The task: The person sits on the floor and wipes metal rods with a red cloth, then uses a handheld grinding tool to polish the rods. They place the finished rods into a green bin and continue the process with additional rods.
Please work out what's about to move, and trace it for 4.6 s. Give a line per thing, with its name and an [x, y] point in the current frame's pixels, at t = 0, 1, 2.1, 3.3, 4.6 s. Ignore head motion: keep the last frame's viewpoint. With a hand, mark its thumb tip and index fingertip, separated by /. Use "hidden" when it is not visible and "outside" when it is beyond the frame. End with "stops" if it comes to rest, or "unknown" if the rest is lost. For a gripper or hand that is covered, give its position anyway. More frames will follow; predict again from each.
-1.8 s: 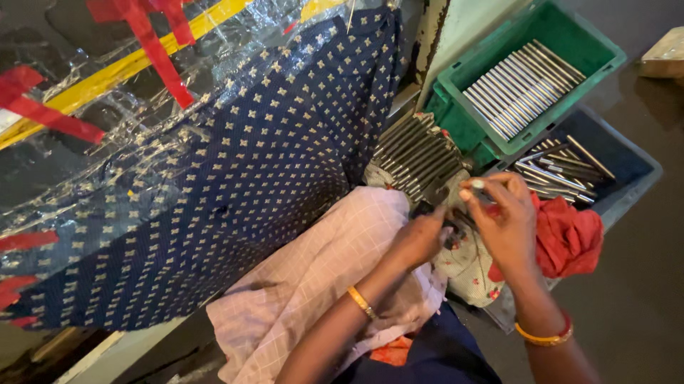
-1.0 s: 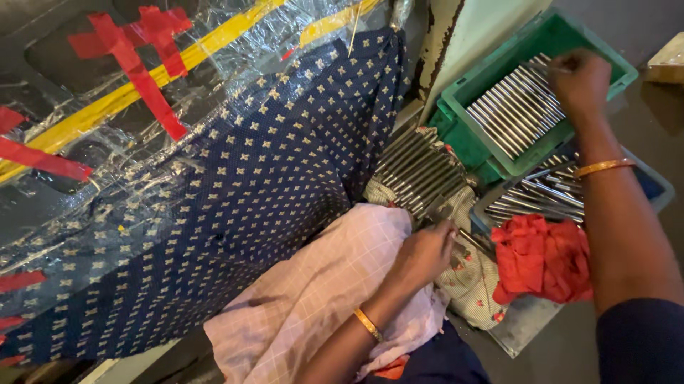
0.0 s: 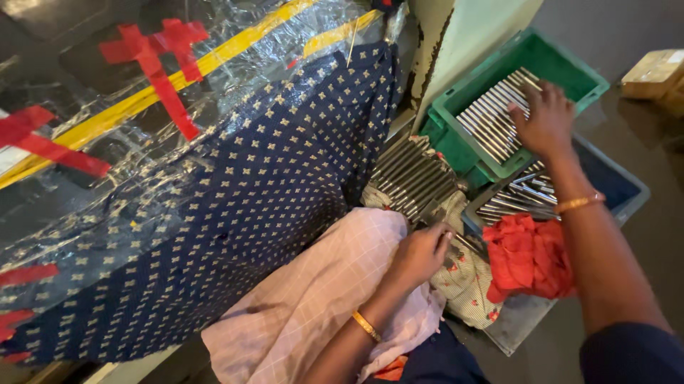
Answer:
red cloth: [528, 258] [431, 271] outside outside outside
flat dark metal gauge: [433, 215] hidden [418, 266] stops
left hand: [449, 235]/[448, 231] [267, 296]/[266, 253] [250, 347]/[249, 324] outside/[229, 355] [306, 316]/[291, 305]
right hand: [514, 107]/[526, 84] [457, 276]/[445, 216] outside/[291, 332] [313, 366]/[296, 284] outside

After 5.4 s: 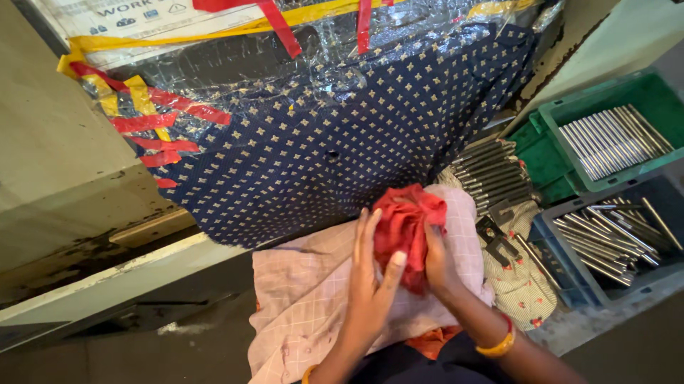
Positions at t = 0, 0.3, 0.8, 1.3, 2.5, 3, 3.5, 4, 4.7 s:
red cloth: [407, 231] [377, 245] [335, 252] [419, 315] [466, 218] [511, 214] [506, 237] [511, 232] [511, 232]
left hand: [400, 260]/[378, 221] [396, 251]/[351, 214] [324, 245]/[319, 229] [431, 322]/[433, 289] [398, 262]/[398, 235] [374, 243]/[387, 240] [381, 246]/[393, 244] [361, 246]/[374, 242] [352, 258]/[365, 254]
right hand: [429, 223]/[405, 213] [407, 260]/[371, 250] [360, 310]/[349, 266] [378, 322]/[360, 299] [496, 243]/[484, 197] [517, 236]/[508, 209] [538, 254]/[534, 230] [542, 275]/[544, 257] [536, 265]/[540, 258]

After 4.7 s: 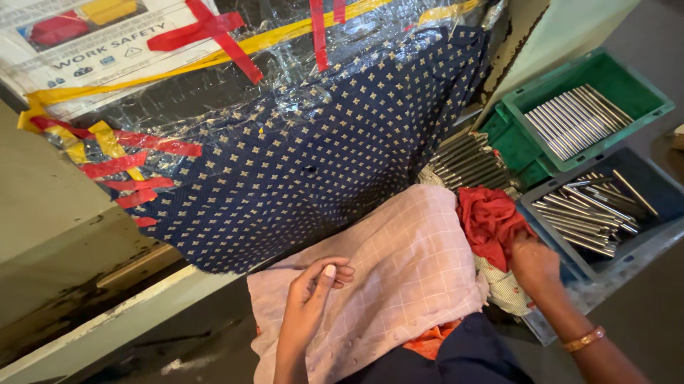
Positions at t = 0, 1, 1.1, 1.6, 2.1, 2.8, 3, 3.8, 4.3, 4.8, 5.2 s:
steel rod: hidden [434, 264] [408, 266] [406, 292] [405, 302] [393, 271] [383, 282] [390, 223] [405, 211] [400, 212] [387, 233]
left hand: [332, 268]/[346, 262] [405, 274]/[402, 246] [400, 269]/[397, 249] [404, 299]/[403, 278] [403, 312]/[405, 290] [393, 307]/[386, 282] [385, 300]/[380, 283] [358, 276]/[362, 266] [341, 260]/[352, 257] [341, 262]/[353, 259] [338, 258]/[353, 243]
right hand: [520, 249]/[523, 241] [441, 277]/[427, 250] [421, 283]/[412, 257] [408, 290]/[404, 268] [407, 292]/[404, 273] [411, 263]/[393, 263] [402, 280]/[391, 278] [398, 214]/[384, 220] [415, 208]/[401, 207] [409, 209]/[393, 208] [388, 232]/[376, 233]

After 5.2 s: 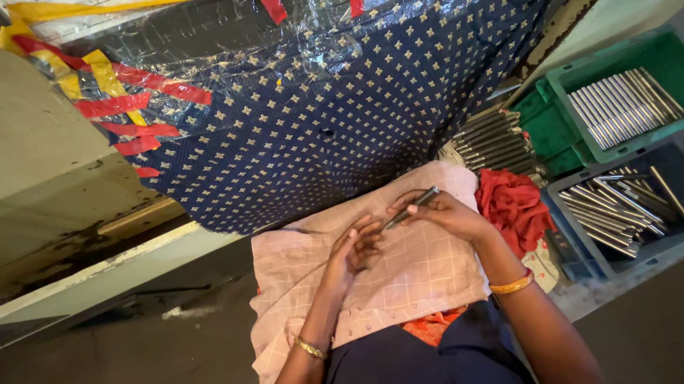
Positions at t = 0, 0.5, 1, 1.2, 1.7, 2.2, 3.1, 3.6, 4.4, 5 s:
steel rod: [411, 208] [408, 212] [406, 216] [406, 217] [401, 222] [391, 233] [385, 241] [387, 235] [402, 218] [394, 223]
left hand: [353, 228]/[369, 216] [357, 232]/[382, 224] [353, 230]/[378, 224] [353, 232]/[377, 224] [353, 233]/[371, 219] [380, 243]/[369, 210] [396, 249]/[380, 212] [371, 237]/[372, 221] [367, 234]/[378, 241] [359, 231]/[366, 257]
right hand: [410, 207]/[396, 207] [405, 215]/[393, 216] [400, 221]/[390, 220] [400, 224]/[390, 221] [393, 229]/[383, 221] [384, 240]/[374, 227] [390, 248]/[377, 235] [387, 246]/[372, 226] [404, 217]/[394, 214] [400, 222]/[392, 219]

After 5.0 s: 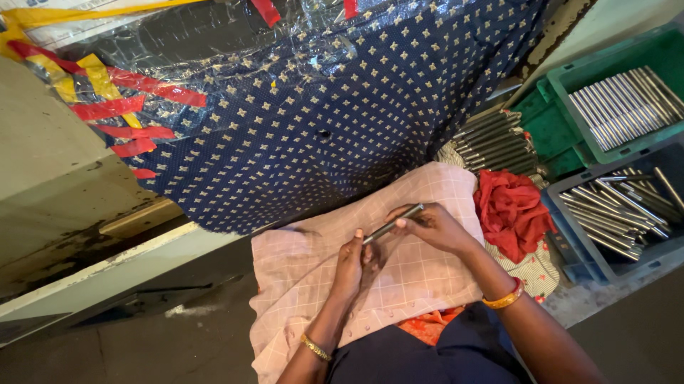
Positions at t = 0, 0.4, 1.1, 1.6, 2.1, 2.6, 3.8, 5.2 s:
left hand: [357, 232]/[365, 258] [368, 236]/[378, 244] [365, 239]/[378, 247] [366, 236]/[379, 241] [372, 241]/[377, 239] [359, 233]/[371, 256] [362, 233]/[380, 254] [378, 243]/[380, 239]

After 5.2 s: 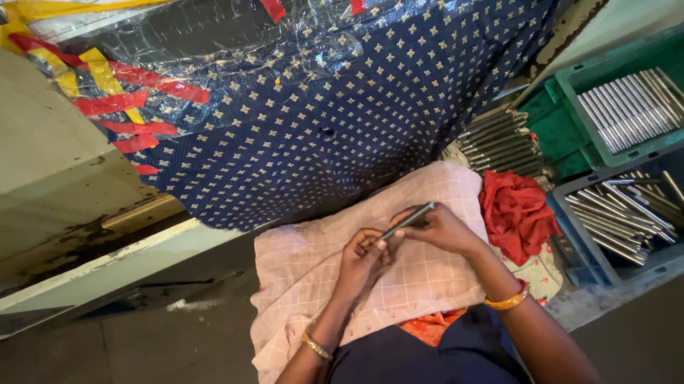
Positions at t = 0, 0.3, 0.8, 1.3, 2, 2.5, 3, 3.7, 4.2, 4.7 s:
left hand: [383, 242]/[386, 238] [375, 241]/[386, 253] [378, 241]/[388, 244] [379, 243]/[387, 244] [369, 236]/[387, 249] [378, 242]/[386, 245] [369, 237]/[382, 259] [383, 245]/[388, 241] [371, 238]/[382, 261] [374, 235]/[383, 241]

